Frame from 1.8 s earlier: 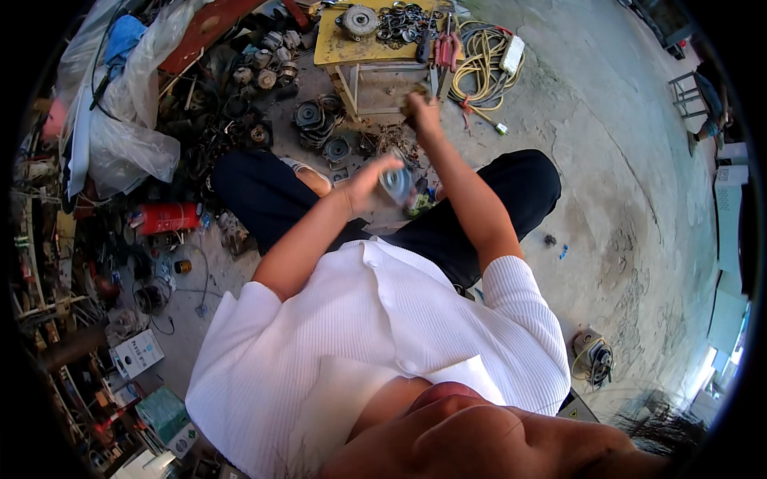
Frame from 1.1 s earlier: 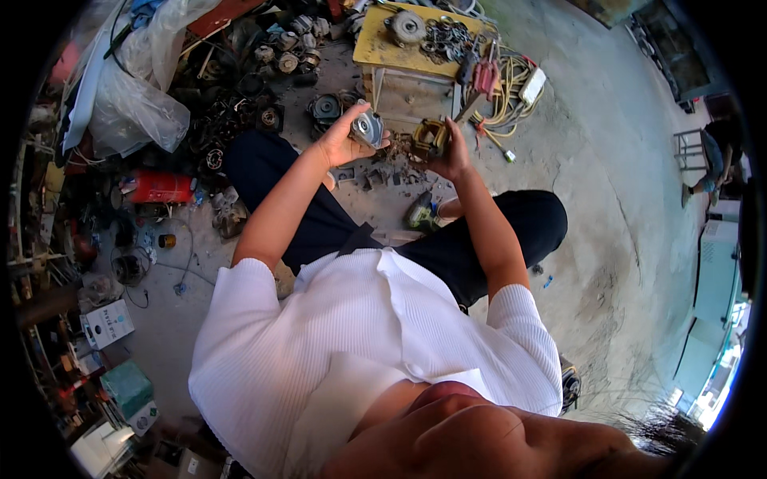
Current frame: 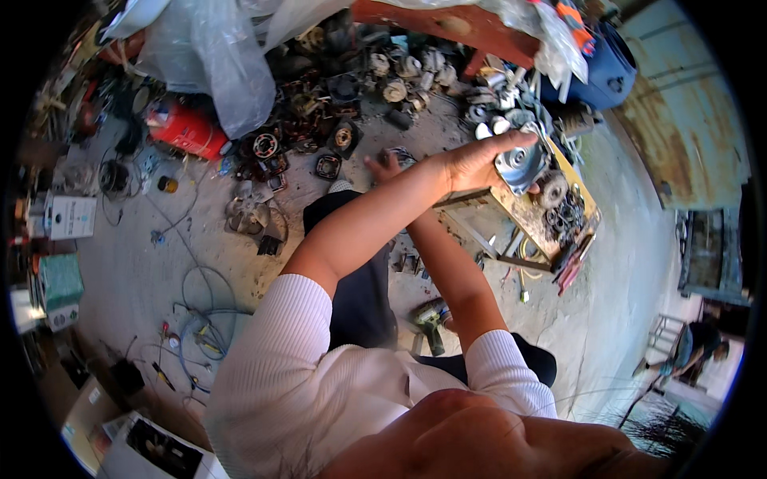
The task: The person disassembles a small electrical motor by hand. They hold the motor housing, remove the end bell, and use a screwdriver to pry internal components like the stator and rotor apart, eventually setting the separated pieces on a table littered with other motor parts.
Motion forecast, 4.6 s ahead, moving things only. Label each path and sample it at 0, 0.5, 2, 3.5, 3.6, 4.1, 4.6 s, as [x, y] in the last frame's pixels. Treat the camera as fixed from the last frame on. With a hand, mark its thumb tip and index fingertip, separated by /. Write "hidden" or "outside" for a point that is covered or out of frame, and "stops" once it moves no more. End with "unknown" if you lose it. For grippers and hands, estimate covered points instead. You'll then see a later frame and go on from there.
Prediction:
silver metal motor end bell: [521, 162] [524, 164] [536, 178] [541, 193] stops
black-handled screwdriver: [567, 250] [567, 250] [556, 266] stops
left hand: [528, 133]/[541, 154] [532, 139]/[541, 158] [541, 138]/[560, 167] [551, 155]/[565, 177] [552, 156]/[566, 180] [554, 159]/[567, 184] [556, 162]/[568, 185]
right hand: [362, 159]/[382, 146] [430, 260]/[428, 259] [541, 298]/[562, 276] stops

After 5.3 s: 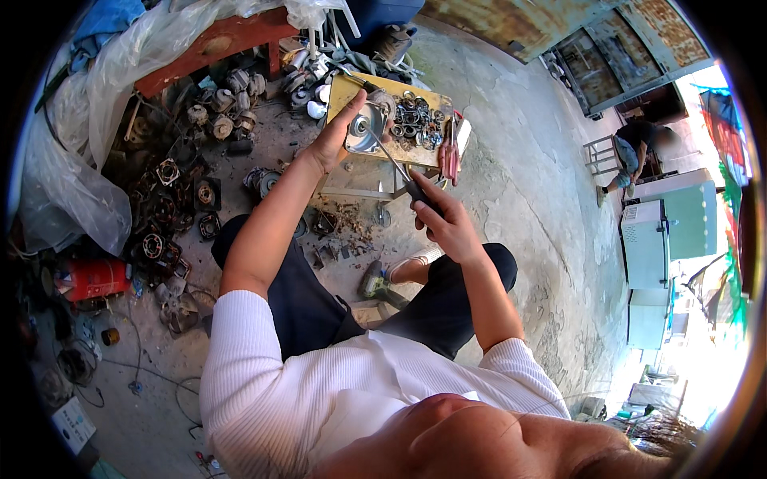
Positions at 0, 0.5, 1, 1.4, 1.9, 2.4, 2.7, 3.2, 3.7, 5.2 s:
silver metal motor end bell: [364, 127] [361, 128] [352, 134] [342, 131] [346, 139] [350, 144] [341, 134] [347, 135] [352, 137] [345, 221]
black-handled screwdriver: [403, 175] [380, 177] [368, 185] [354, 180] [358, 190] [359, 196] [381, 182] [389, 183] [389, 182] [394, 230]
left hand: [359, 91]/[387, 105] [357, 101]/[369, 103] [345, 108]/[358, 109] [336, 103]/[350, 109] [340, 113]/[353, 114] [336, 117]/[361, 121] [328, 103]/[355, 110] [332, 103]/[364, 109] [340, 106]/[369, 111] [355, 192]/[354, 208]
right hand: [416, 205]/[413, 175] [390, 205]/[389, 179] [376, 204]/[367, 188] [358, 206]/[361, 186] [368, 206]/[359, 191] [375, 211]/[356, 197] [396, 196]/[382, 179] [404, 205]/[392, 183] [404, 203]/[392, 181] [401, 227]/[387, 221]

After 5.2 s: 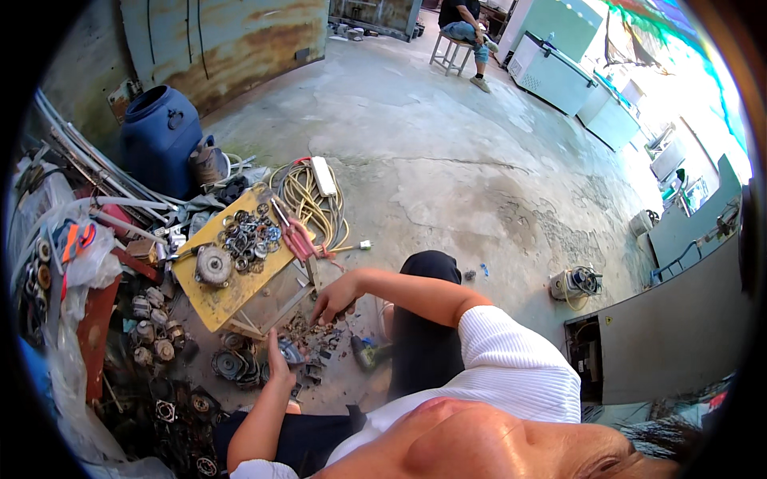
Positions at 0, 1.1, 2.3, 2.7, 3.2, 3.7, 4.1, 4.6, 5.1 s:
silver metal motor end bell: [289, 352] [312, 347] [277, 310] [256, 300] [260, 292] [255, 288] [256, 294] [242, 303] [239, 299]
black-handled screwdriver: [321, 329] [335, 304] [324, 312] [301, 311] [302, 303] [291, 304] stops
left hand: [272, 328]/[287, 334] [302, 322]/[316, 335] [257, 284]/[274, 285] [231, 278]/[249, 274] [235, 271]/[249, 265] [230, 267]/[246, 260] [233, 274]/[250, 267] [203, 286]/[232, 270] [200, 286]/[229, 268]
right hand: [322, 324]/[312, 327] [341, 303]/[330, 311] [337, 320]/[329, 313] [319, 326]/[305, 309] [328, 311]/[306, 296] [314, 318]/[295, 301] [316, 319]/[297, 303] [321, 317]/[299, 302] [323, 317]/[302, 299]

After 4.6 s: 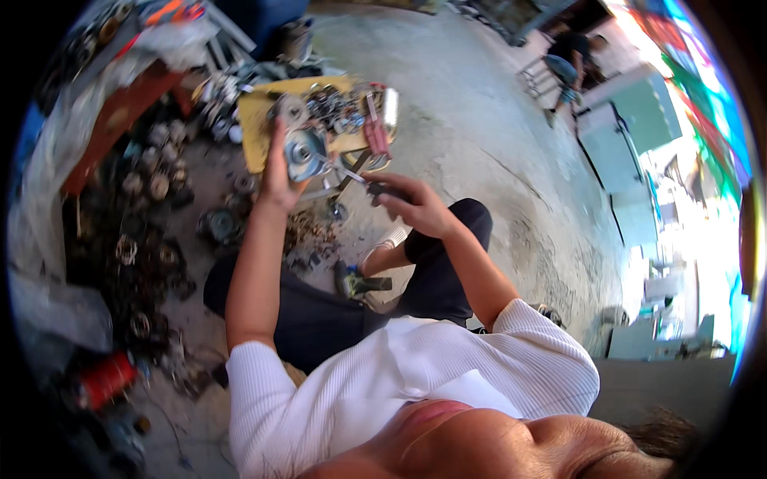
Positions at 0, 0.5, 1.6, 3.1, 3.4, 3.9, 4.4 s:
black-handled screwdriver: [366, 182] [363, 178] [343, 184] [351, 177] [347, 182] [344, 183] [341, 188]
left hand: [277, 119]/[312, 121] [272, 119]/[308, 118] [280, 126]/[307, 121] [306, 112]/[315, 108] [299, 111]/[312, 111] [302, 111]/[309, 112] [298, 120]/[304, 114]
right hand: [380, 200]/[366, 178] [384, 200]/[371, 177] [360, 211]/[350, 185] [365, 205]/[357, 178] [355, 204]/[347, 176] [351, 204]/[345, 177] [347, 206]/[338, 186]

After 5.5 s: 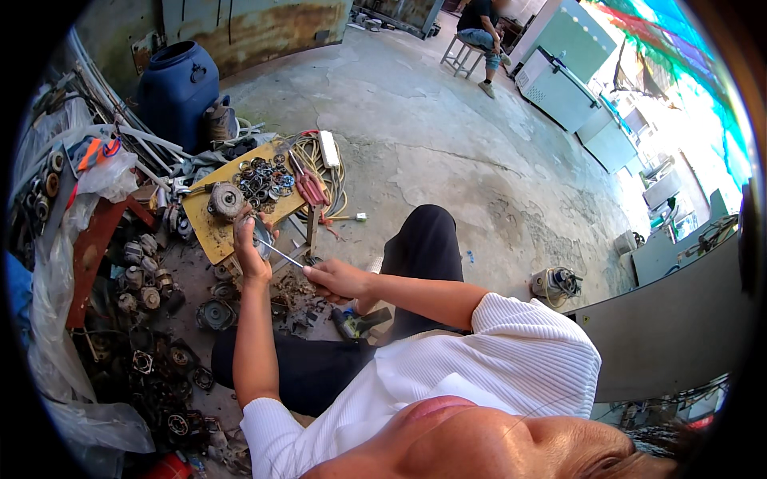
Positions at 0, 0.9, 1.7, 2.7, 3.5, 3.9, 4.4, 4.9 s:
silver metal motor end bell: [261, 237] [252, 236] [267, 246] [268, 260] [254, 246] [245, 247] stops
black-handled screwdriver: [300, 266] [292, 266] [306, 273] [315, 285] [311, 259] [303, 267] [304, 265] [301, 277]
left hand: [247, 219]/[249, 207] [236, 217]/[241, 204] [253, 228]/[263, 216] [256, 244]/[269, 233] [227, 230]/[250, 217] [217, 230]/[240, 214] [224, 231]/[245, 213] [223, 231]/[246, 213]
right hand: [302, 268]/[322, 288] [295, 270]/[311, 291] [311, 272]/[333, 290] [317, 282]/[333, 301] [317, 258]/[309, 273] [317, 266]/[306, 281] [319, 261]/[307, 279] [312, 270]/[301, 290]

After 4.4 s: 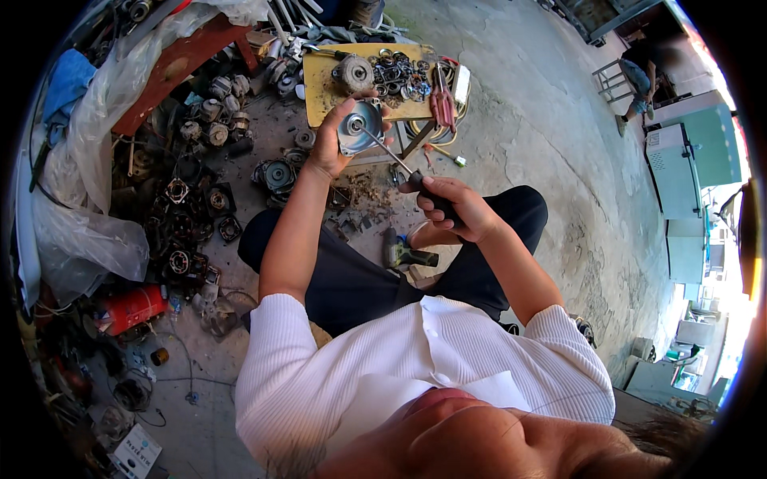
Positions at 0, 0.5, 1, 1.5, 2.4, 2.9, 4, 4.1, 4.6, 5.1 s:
silver metal motor end bell: [358, 127] [360, 128] [359, 123] [368, 128] [372, 109] [372, 111] [372, 118] [372, 119] [376, 125] [367, 116]
black-handled screwdriver: [410, 174] [400, 183] [394, 173] [409, 167] [425, 167] [423, 167] [402, 171] stops
left hand: [346, 98]/[374, 94] [345, 98]/[377, 95] [350, 98]/[367, 92] [359, 99]/[371, 101] [350, 76]/[385, 76] [354, 79]/[389, 78] [360, 91]/[381, 85] [361, 91]/[382, 87] [369, 97]/[385, 93] [349, 88]/[383, 87]
right hand: [426, 178]/[403, 188] [414, 183]/[392, 196] [396, 178]/[397, 203] [410, 179]/[418, 187] [432, 171]/[419, 188] [430, 170]/[416, 188] [406, 169]/[406, 197] [408, 168]/[404, 195] [403, 173]/[406, 195] [418, 166]/[399, 169]

